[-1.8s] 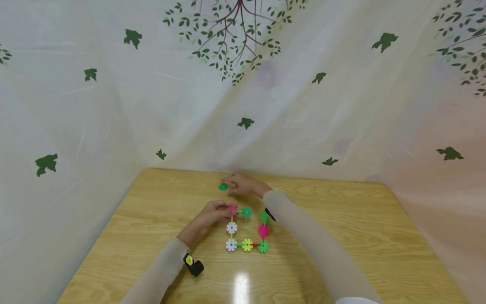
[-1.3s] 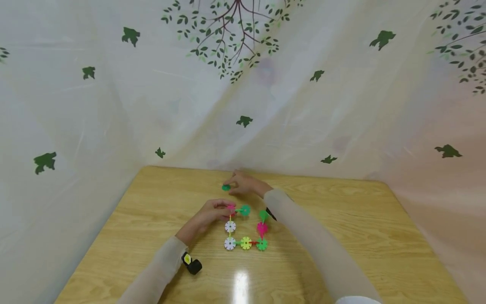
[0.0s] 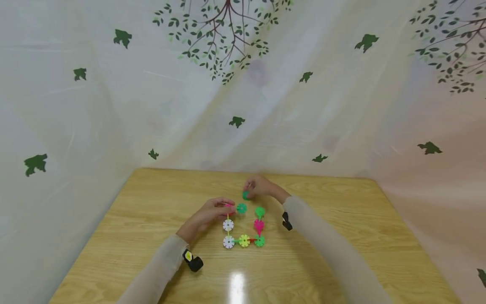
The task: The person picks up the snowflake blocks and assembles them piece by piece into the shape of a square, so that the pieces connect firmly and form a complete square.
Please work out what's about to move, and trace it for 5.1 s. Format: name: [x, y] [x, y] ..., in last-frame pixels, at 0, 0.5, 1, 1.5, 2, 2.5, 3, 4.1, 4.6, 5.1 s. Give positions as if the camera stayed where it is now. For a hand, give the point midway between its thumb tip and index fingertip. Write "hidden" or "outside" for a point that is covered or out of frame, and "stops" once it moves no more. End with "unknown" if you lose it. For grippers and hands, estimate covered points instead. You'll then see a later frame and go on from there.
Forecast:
dark green snowflake block: [245, 195] [253, 193] [258, 197] [257, 203] stops
left hand: [235, 206] [239, 205] [241, 204] [242, 203] [243, 203] [245, 204] [247, 203] stops
right hand: [247, 194] [254, 193] [259, 197] [259, 205] [259, 206] [259, 206] [259, 205] [259, 206] [257, 206] [255, 207]

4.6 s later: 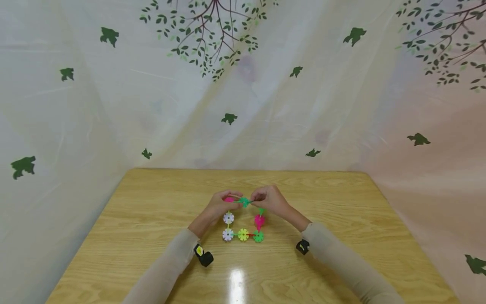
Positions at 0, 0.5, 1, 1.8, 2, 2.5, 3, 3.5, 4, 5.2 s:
right hand: [251, 203] [249, 203] [248, 202] [259, 196] [257, 196] [255, 194] stops

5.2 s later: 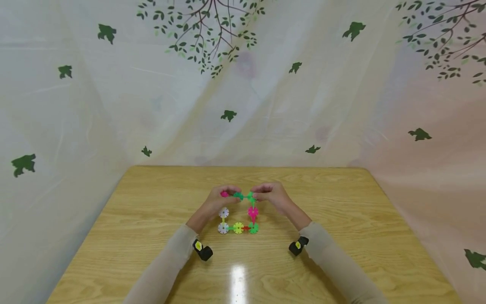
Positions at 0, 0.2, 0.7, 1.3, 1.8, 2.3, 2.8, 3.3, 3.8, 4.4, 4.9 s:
dark green snowflake block: [246, 197] [246, 197] [247, 198] [250, 196] [250, 195] [250, 186] [248, 182] [246, 181] [245, 183] stops
multicolored snowflake block square assembly: [238, 212] [238, 214] [241, 213] [243, 211] [243, 210] [243, 201] [242, 195] [240, 194] stops
left hand: [241, 195] [240, 195] [231, 195] [229, 198] [228, 195] [229, 186] [227, 182] [225, 182] stops
right hand: [253, 193] [253, 194] [255, 195] [257, 193] [257, 191] [257, 182] [256, 177] [254, 178] [252, 181] [252, 184] [253, 185]

